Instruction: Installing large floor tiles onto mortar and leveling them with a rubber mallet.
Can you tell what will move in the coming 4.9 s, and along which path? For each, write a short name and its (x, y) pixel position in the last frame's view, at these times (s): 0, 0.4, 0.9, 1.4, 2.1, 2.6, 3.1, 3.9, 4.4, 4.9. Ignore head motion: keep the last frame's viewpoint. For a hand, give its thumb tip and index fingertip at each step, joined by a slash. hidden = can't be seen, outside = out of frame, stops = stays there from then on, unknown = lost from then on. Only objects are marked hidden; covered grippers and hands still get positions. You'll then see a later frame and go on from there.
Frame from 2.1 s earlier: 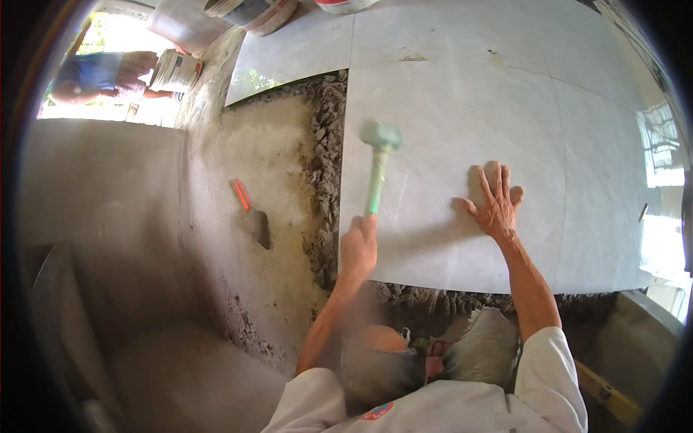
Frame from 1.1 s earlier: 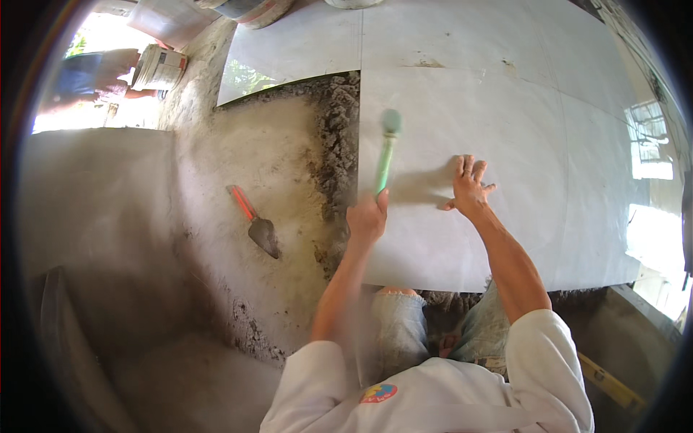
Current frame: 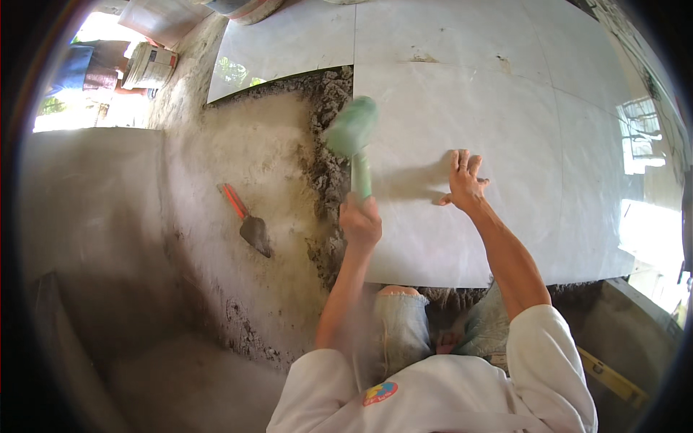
green rubber mallet: (358, 154) (376, 156) (369, 178) (351, 216) (365, 266) (322, 298) (344, 299) (321, 320) (380, 262) (426, 261)
left hand: (366, 186)/(366, 190) (371, 196)/(362, 197) (370, 219)/(359, 229) (359, 253)/(347, 256) (361, 302)/(355, 302) (350, 330)/(350, 325) (371, 317)/(367, 311) (358, 334)/(361, 326) (379, 302)/(372, 302) (400, 297)/(392, 301)
right hand: (444, 204)/(456, 151) (444, 202)/(456, 150) (443, 202)/(454, 151) (504, 251)/(535, 226) (512, 269)/(548, 247) (514, 269)/(549, 246) (513, 268)/(549, 245) (544, 258)/(566, 222) stops

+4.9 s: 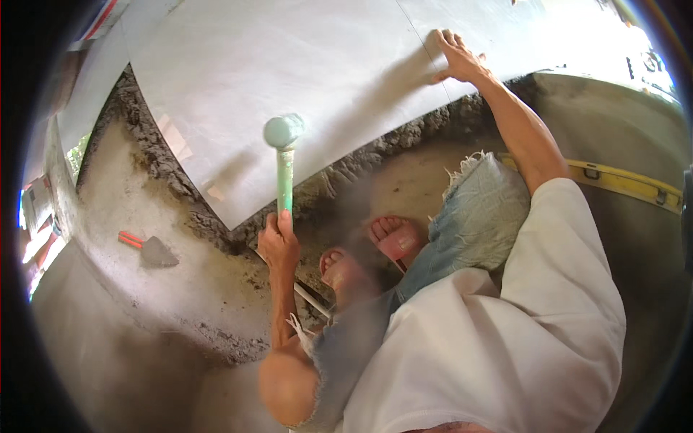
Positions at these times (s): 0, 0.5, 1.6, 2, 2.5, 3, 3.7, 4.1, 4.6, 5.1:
green rubber mallet: (285, 162) (287, 149) (257, 183) (252, 172) (286, 162) (277, 186) (205, 228) (223, 197) (218, 201) (192, 119)
left hand: (279, 216)/(284, 225) (290, 200)/(288, 213) (276, 228)/(273, 232) (267, 227)/(272, 232) (295, 215)/(294, 224) (286, 236)/(283, 236) (240, 262)/(254, 258) (247, 229)/(252, 235) (241, 235)/(247, 238) (215, 152)/(215, 161)
right hand: (436, 80)/(435, 30) (436, 78)/(435, 29) (443, 81)/(437, 37) (445, 81)/(438, 36) (448, 83)/(439, 38) (454, 82)/(443, 37) (447, 83)/(442, 39) (439, 91)/(437, 40) (329, 43)/(334, 11) (339, 37)/(349, 6)

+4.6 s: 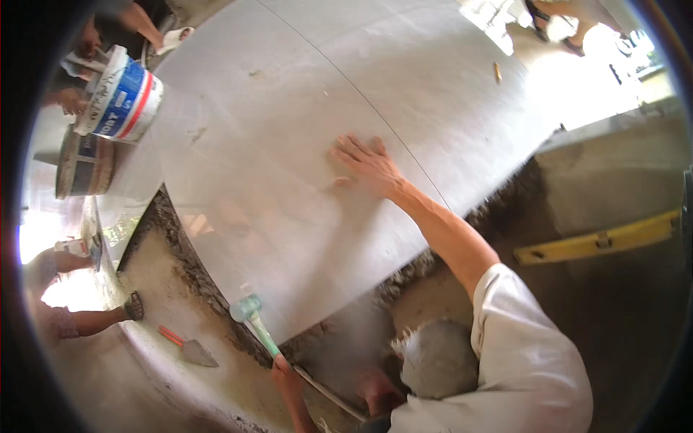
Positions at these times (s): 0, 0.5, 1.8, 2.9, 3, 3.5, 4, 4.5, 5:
green rubber mallet: (256, 324) (229, 252) (244, 223) (226, 216) (225, 215) (247, 203) (240, 256) (226, 224) (200, 203)
left hand: (277, 354)/(283, 355) (250, 283)/(251, 288) (272, 244)/(250, 259) (261, 232)/(239, 246) (263, 226)/(248, 242) (266, 231)/(252, 247) (240, 293)/(245, 299) (228, 270)/(238, 280) (207, 247)/(216, 260)
right hand: (338, 185)/(337, 148) (346, 177)/(349, 141) (308, 68)/(328, 47) (329, 186)/(344, 154) (332, 189)/(345, 158) (291, 221)/(268, 173) (297, 219)/(261, 187) (299, 219)/(263, 183) (301, 214)/(265, 174)

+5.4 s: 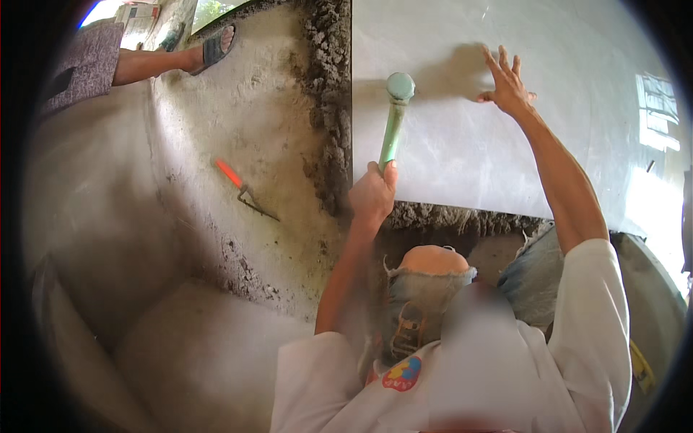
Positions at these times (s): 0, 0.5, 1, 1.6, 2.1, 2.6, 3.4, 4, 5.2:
green rubber mallet: (395, 117) (332, 239) (383, 185) (344, 190) (315, 287) (313, 275) stops
trowel with orange handle: (244, 191) (244, 191) (244, 191) (244, 191) (244, 191) (244, 191) (281, 229) (325, 22) (342, 192)
left hand: (391, 162)/(377, 173) (383, 238)/(375, 229) (385, 223)/(369, 229) (355, 232)/(352, 242) (274, 254)/(277, 259) (249, 174)/(242, 177) (305, 240)/(300, 236) (331, 38)/(318, 48) (341, 211)/(332, 217)
right hand: (485, 97)/(482, 50) (467, 135)/(471, 79) (469, 132)/(466, 81) (473, 134)/(472, 84) (486, 136)/(475, 86) (489, 142)/(477, 82) (481, 144)/(471, 82) (479, 145)/(472, 81) (483, 141)/(470, 80)

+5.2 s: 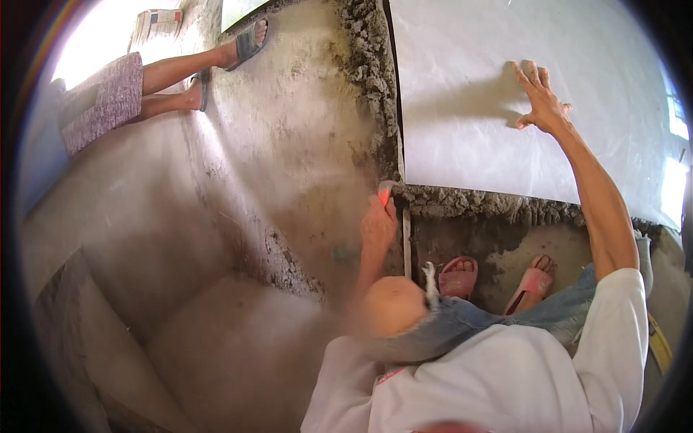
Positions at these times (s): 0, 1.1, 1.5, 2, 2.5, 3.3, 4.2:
trowel with orange handle: (391, 182) (522, 224) (543, 212) (447, 198) (408, 226) (492, 228) (383, 212)
left hand: (391, 201)/(381, 207) (508, 236)/(507, 226) (532, 226)/(530, 208) (443, 216)/(429, 201) (403, 247)/(391, 240) (483, 247)/(468, 240) (387, 236)/(375, 221)
right hand: (530, 127)/(513, 65) (516, 122)/(508, 61) (517, 120)/(509, 59) (515, 118)/(510, 60) (514, 117)/(508, 59) (517, 121)/(510, 61) (512, 117)/(508, 58)

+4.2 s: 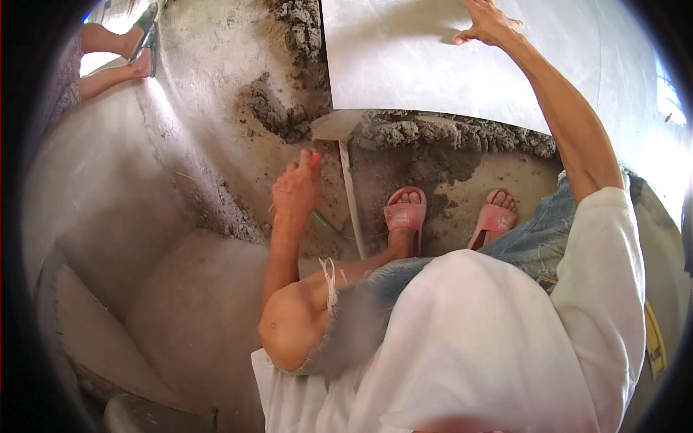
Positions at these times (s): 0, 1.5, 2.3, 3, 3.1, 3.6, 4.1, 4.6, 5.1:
green rubber mallet: (322, 223) (322, 223) (322, 223) (322, 223) (322, 223) (322, 223) (322, 223) (301, 204) (371, 136)
trowel with orange handle: (315, 143) (335, 133) (417, 136) (277, 183) (261, 180) (265, 174) (251, 135) stops
left hand: (319, 167)/(306, 152) (338, 159)/(320, 156) (425, 166)/(396, 157) (306, 188)/(305, 192) (282, 181)/(278, 185) (288, 174)/(283, 183) (292, 195)/(290, 208) (316, 217)/(317, 227) (358, 168)/(351, 162)
right hand: (458, 40)/outside (462, 42)/outside (474, 41)/outside (522, 50)/(555, 46) (568, 69)/(595, 83) (569, 72)/(600, 85) (567, 70)/(597, 86) (532, 66)/(567, 66) (514, 62)/(545, 50)

